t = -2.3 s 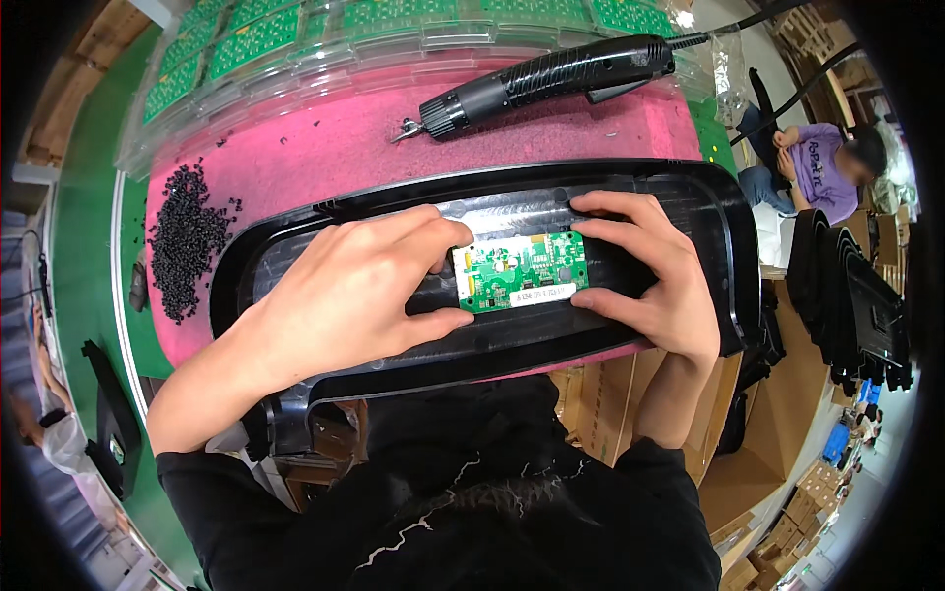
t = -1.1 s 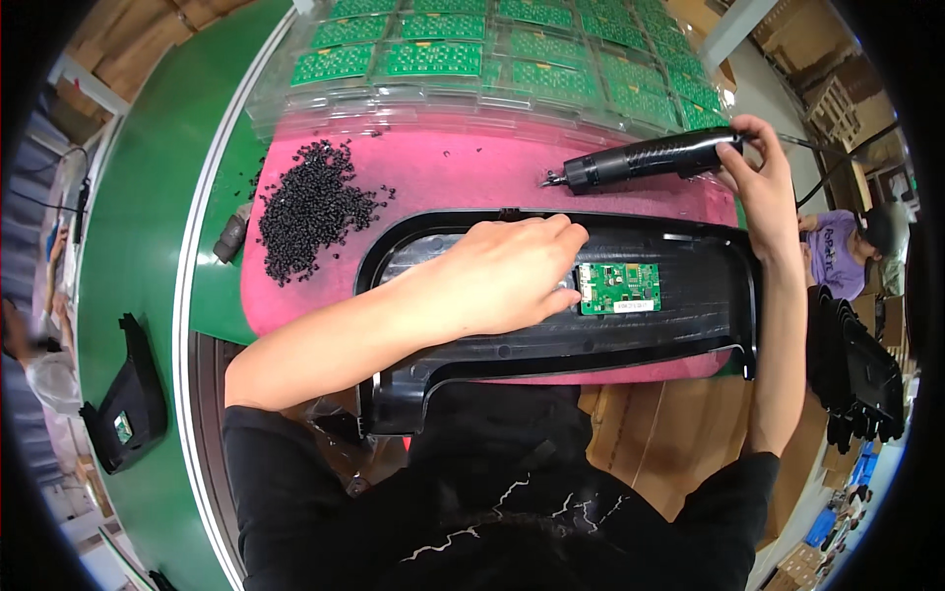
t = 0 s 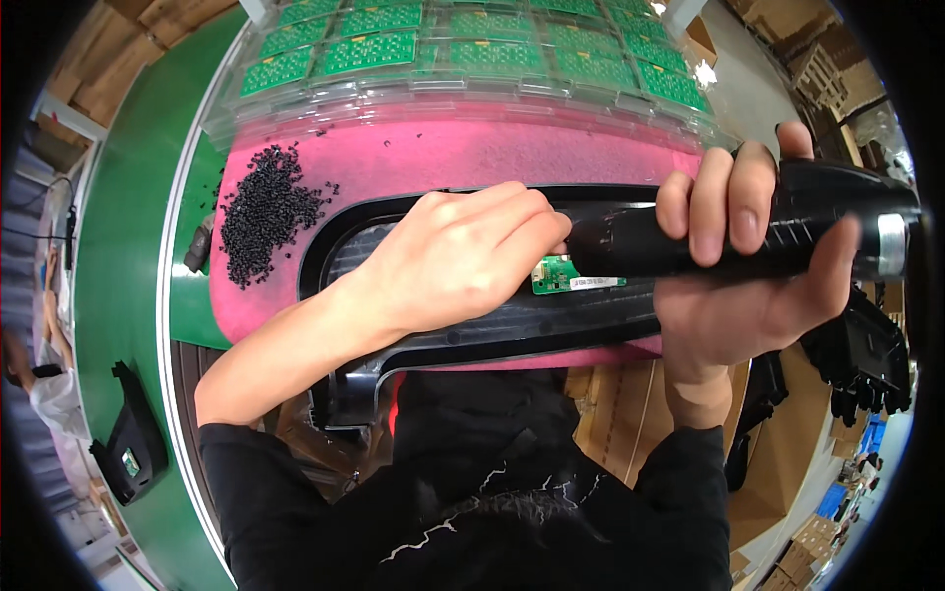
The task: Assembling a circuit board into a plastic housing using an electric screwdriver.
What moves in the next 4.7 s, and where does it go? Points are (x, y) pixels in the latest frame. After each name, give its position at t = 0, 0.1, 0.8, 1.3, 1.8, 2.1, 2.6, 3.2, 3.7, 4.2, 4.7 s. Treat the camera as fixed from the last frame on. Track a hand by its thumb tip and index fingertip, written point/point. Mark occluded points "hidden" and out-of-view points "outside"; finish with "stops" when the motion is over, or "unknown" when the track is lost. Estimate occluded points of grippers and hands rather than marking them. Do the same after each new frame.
black electric screwdriver: (738, 233) (732, 239) (745, 411) (796, 376) (774, 333) (771, 322) (685, 449) (692, 431) (634, 335) (548, 377) (524, 395)
left hand: (539, 241)/(550, 226) (537, 231)/(546, 220) (575, 315)/(579, 297) (540, 299)/(576, 295) (507, 299)/(560, 300) (505, 301)/(557, 302) (570, 339)/(599, 318) (358, 172)/(365, 142) (319, 178)/(322, 160) (390, 209)/(393, 194) (426, 290)/(432, 276)
right hand: (857, 227)/(777, 95) (871, 260)/(789, 133) (824, 509)/(851, 396) (845, 393)/(818, 298) (815, 322)/(777, 260) (799, 312)/(766, 249) (781, 544)/(809, 453) (729, 466)/(696, 339) (620, 366)/(592, 257) (774, 436)/(699, 314) (652, 582)/(706, 473)

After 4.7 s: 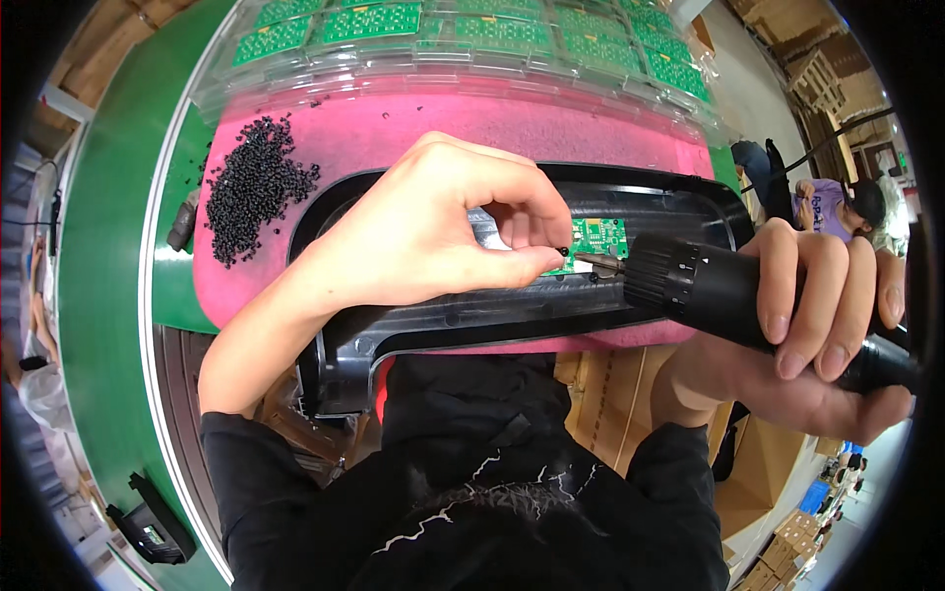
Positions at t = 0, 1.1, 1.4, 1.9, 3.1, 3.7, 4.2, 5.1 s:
black electric screwdriver: (760, 303) (709, 259) (692, 242) (674, 185) (677, 240) (774, 261) (769, 226) (669, 123)
black plastic housing: (524, 273) (524, 273) (524, 273) (524, 273) (524, 273) (524, 273) (524, 273) (547, 259)
left hand: (541, 259)/(551, 238) (501, 213)/(509, 202) (496, 197)/(503, 189) (477, 177)/(488, 157) (496, 237)/(519, 207) (542, 259)/(575, 199) (528, 258)/(558, 212) (406, 191)/(393, 166)
right hand: (882, 425)/(886, 310) (840, 472)/(861, 282) (824, 467)/(841, 248) (778, 201)/(655, 97) (782, 300)/(688, 166) (865, 317)/(811, 205) (811, 215)/(746, 171) (809, 203)/(793, 163)

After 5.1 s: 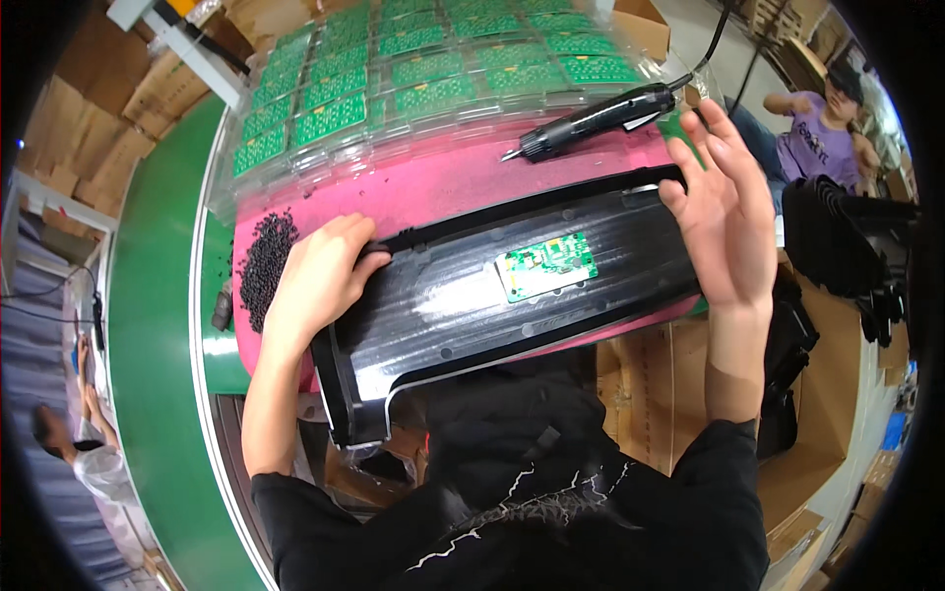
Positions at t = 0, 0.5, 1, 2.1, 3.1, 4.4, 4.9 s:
black plastic housing: (509, 284) (253, 134) (152, 358) (148, 436) stops
green circuit board: (546, 266) (229, 179) hidden (142, 441) stops
black plastic housing: hidden hidden (884, 218) (655, 245) (472, 277) (487, 294) (487, 294)
left hand: (378, 257)/(363, 241) (162, 367)/(139, 351) (146, 408)/(149, 385) (353, 321)/(369, 312) (323, 293)/(321, 321) (476, 301)/(477, 239) (465, 277)/(460, 211)

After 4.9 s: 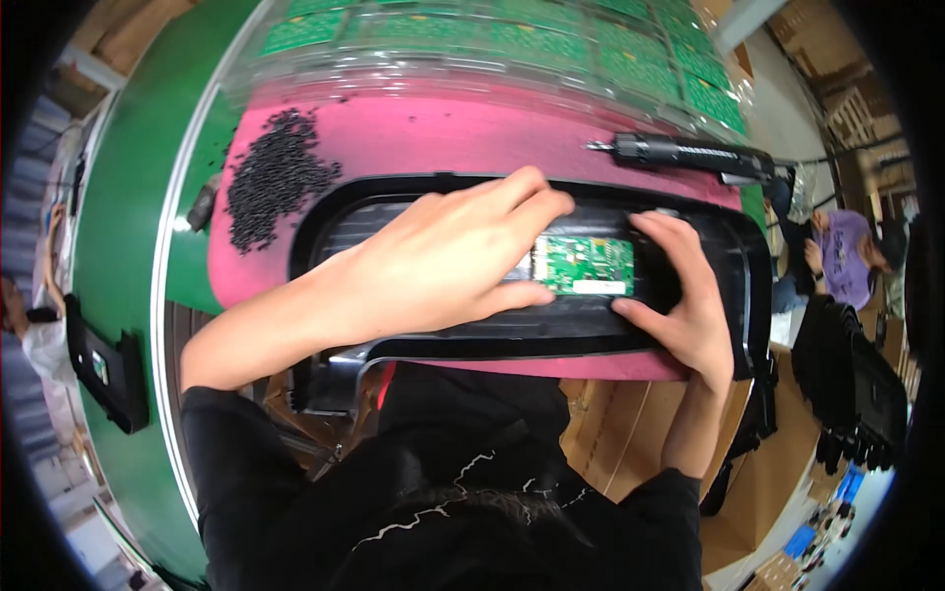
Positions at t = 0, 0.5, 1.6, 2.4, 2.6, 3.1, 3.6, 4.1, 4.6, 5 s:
black electric screwdriver: (688, 155) (703, 162) (715, 209) (751, 252) (715, 248) (692, 244) (723, 193) (706, 179) (696, 231) (686, 220)
green circuit board: (585, 266) (555, 238) stops
bunch of small black screws: hidden hidden (547, 214) (616, 215) (576, 225) (558, 213) (558, 218) (558, 222) (558, 227) (547, 208)
left hand: (530, 279)/(555, 201) (330, 181)/(337, 158) (555, 152)/(559, 143) (533, 191)/(539, 176) (535, 213)/(551, 182) (534, 205)/(547, 181) (477, 231)/(515, 228) (469, 226)/(519, 231) (527, 230)/(550, 203) (527, 213)/(544, 185)
right hand: (627, 301)/(642, 224) (761, 183)/(763, 153) (828, 197)/(763, 134) (874, 340)/(859, 257) (852, 324)/(831, 251) (840, 337)/(821, 250) (775, 176)/(713, 138) (744, 164)/(680, 131) (822, 244)/(782, 196) (811, 222)/(765, 177)

